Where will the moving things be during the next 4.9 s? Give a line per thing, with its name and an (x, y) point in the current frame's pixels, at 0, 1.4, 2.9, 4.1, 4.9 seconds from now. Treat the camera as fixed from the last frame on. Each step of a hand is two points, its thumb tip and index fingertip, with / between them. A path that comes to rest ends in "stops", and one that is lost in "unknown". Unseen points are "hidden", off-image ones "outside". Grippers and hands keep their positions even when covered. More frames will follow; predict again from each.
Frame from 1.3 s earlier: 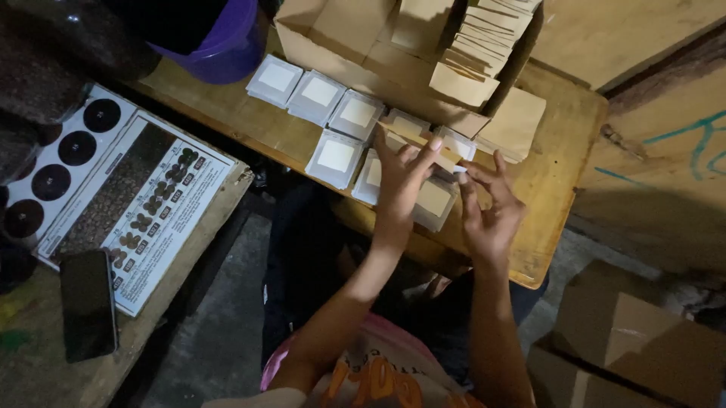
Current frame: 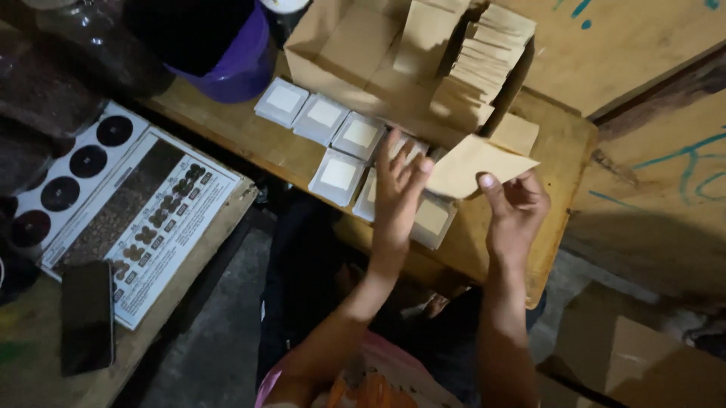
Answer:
brown paper envelope: (476, 168) (442, 42) (425, 36) (424, 35) (430, 39)
left hand: (431, 147)/(393, 127) (417, 13)/(422, 12) (397, 36)/(405, 38) (396, 39)/(399, 36) (399, 15)/outside
right hand: (476, 175)/(490, 163) (471, 25)/(482, 46) (471, 23)/(474, 10) (536, 25)/(556, 4) (525, 128)/(548, 128)

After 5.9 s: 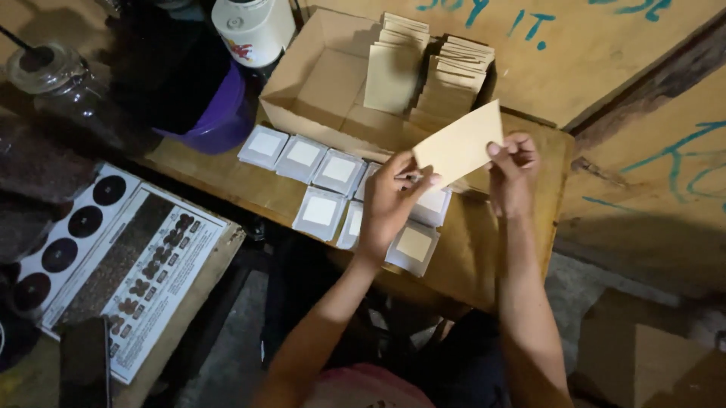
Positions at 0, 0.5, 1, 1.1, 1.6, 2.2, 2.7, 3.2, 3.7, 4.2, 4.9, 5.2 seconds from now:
brown paper envelope: (459, 145) (416, 170) (411, 179) (410, 180) (412, 181) (420, 180) (415, 185) (421, 179) (408, 186) (382, 180) (369, 185) (362, 185)
left hand: (441, 176)/(423, 150) (383, 177)/(388, 179) (379, 186)/(379, 186) (379, 186)/(380, 186) (380, 191)/(381, 194) (391, 198)/(392, 200) (381, 191)/(380, 194) (386, 201)/(378, 183) (368, 186)/(361, 172) (384, 180)/(322, 151) (370, 188)/(346, 162) (359, 185)/(333, 162)
right hand: (491, 146)/(504, 144) (451, 168)/(466, 144) (439, 178)/(455, 159) (439, 179)/(457, 164) (433, 188)/(442, 176) (438, 181)/(444, 178) (455, 178)/(442, 169) (462, 173)/(449, 163) (457, 180)/(444, 173) (411, 223)/(409, 200) (417, 237)/(412, 225) (415, 249)/(441, 248)

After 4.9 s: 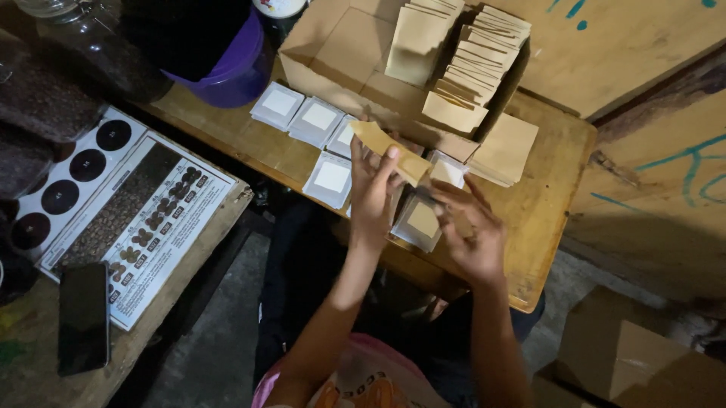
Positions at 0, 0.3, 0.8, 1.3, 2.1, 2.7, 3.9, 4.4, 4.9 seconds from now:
brown paper envelope: (390, 151) (382, 152) (378, 155) (388, 160) (394, 160) (388, 163) (401, 169) (449, 166) (425, 193)
white filter sachet: (422, 220) (422, 220) (432, 228) (459, 204) (451, 198) (422, 193) (426, 186) hidden hidden
left hand: (394, 152)/(369, 124) (382, 149)/(355, 124) (373, 157)/(346, 135) (382, 156)/(358, 138) (405, 154)/(357, 136) (385, 149)/(353, 140) (393, 151)/(371, 146) (406, 163)/(383, 136) (411, 170)/(415, 172)
right hand: (436, 209)/(433, 195) (428, 223)/(454, 224) (435, 241)/(462, 227) (459, 212)/(476, 206) (449, 202)/(450, 191) (424, 206)/(425, 188) (438, 212)/(456, 179) (451, 174)/(462, 154) (448, 162)/(437, 157)

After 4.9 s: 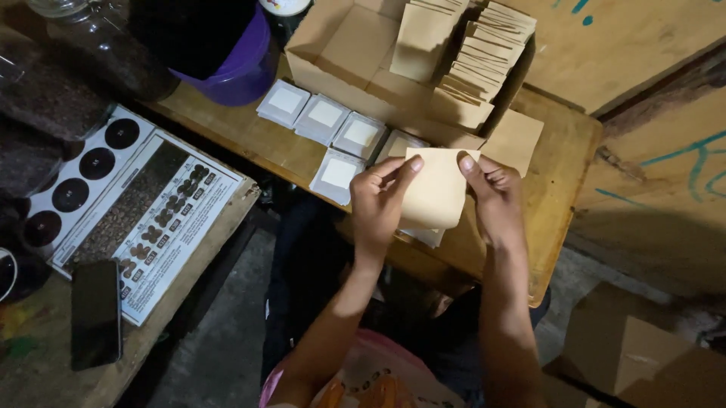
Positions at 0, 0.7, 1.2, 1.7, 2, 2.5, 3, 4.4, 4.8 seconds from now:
brown paper envelope: (436, 187) (414, 172) (440, 157) (431, 23) (415, 36) (416, 38) (416, 33) (425, 43) (425, 43)
brown paper envelope: (513, 141) (513, 141) (513, 141) (513, 141) (513, 141) (513, 141) (513, 141) (563, 122) (478, 131)
left hand: (423, 163)/(426, 165) (389, 150)/(399, 153) (417, 136)/(419, 131) outside (385, 5)/(388, 13) (382, 20)/(387, 19) (393, 11)/outside (471, 115)/(468, 97) (458, 142)/(447, 153)
right hand: (458, 156)/(447, 151) (442, 216)/(434, 197) (458, 150)/(473, 142) outside/(470, 0) (461, 28)/(453, 19) (455, 36)/(451, 29) (459, 14)/outside (571, 116)/(575, 113) (505, 132)/(510, 127)

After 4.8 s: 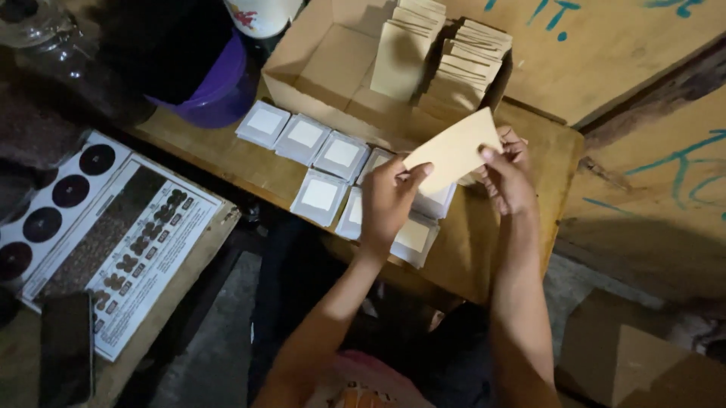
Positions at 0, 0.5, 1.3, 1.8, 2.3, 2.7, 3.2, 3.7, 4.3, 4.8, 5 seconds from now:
brown paper envelope: (453, 152) (428, 177) (416, 178) (414, 179) (419, 181) (419, 181) (413, 175) (407, 193) (418, 175) (414, 159) (390, 170)
left hand: (432, 164)/(423, 175) (408, 191)/(401, 191) (382, 181)/(385, 182) (381, 183)/(384, 181) (389, 191)/(391, 186) (384, 189)/(385, 187) (383, 188)/(377, 184) (369, 178)/(374, 180) (380, 196)/(374, 175) (375, 183)/(331, 143) (402, 183)/(340, 135)
right hand: (482, 151)/(487, 146) (463, 161)/(473, 133) (450, 169)/(466, 150) (451, 169)/(458, 154) (438, 181)/(443, 173) (453, 192)/(440, 170) (459, 200)/(446, 164) (442, 218)/(431, 179) (468, 211)/(459, 168) (435, 214)/(434, 163) (394, 239)/(395, 181)

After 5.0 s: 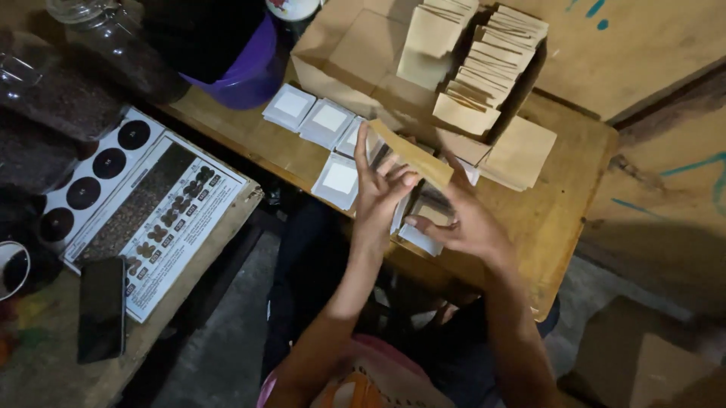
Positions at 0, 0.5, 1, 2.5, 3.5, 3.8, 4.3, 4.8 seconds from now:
brown paper envelope: (411, 153) (406, 163) (392, 168) (408, 179) (410, 185) (412, 185) (431, 194) (442, 217)
white filter sachet: (428, 221) (428, 221) (428, 221) (461, 224) (442, 215) (437, 215) (449, 213) hidden
left hand: (422, 165)/(363, 117) (423, 177)/(373, 131) (403, 177)/(362, 139) (415, 185)/(372, 160) (425, 187)/(373, 155) (424, 185)/(376, 160) (414, 188)/(420, 186) (431, 199)/(429, 192)
right hand: (411, 223)/(415, 165) (425, 223)/(432, 184) (454, 217)/(467, 208) (458, 225)/(466, 220) (450, 212)/(467, 208) (456, 224)/(467, 191) (435, 212)/(454, 196) (443, 206)/(458, 200)

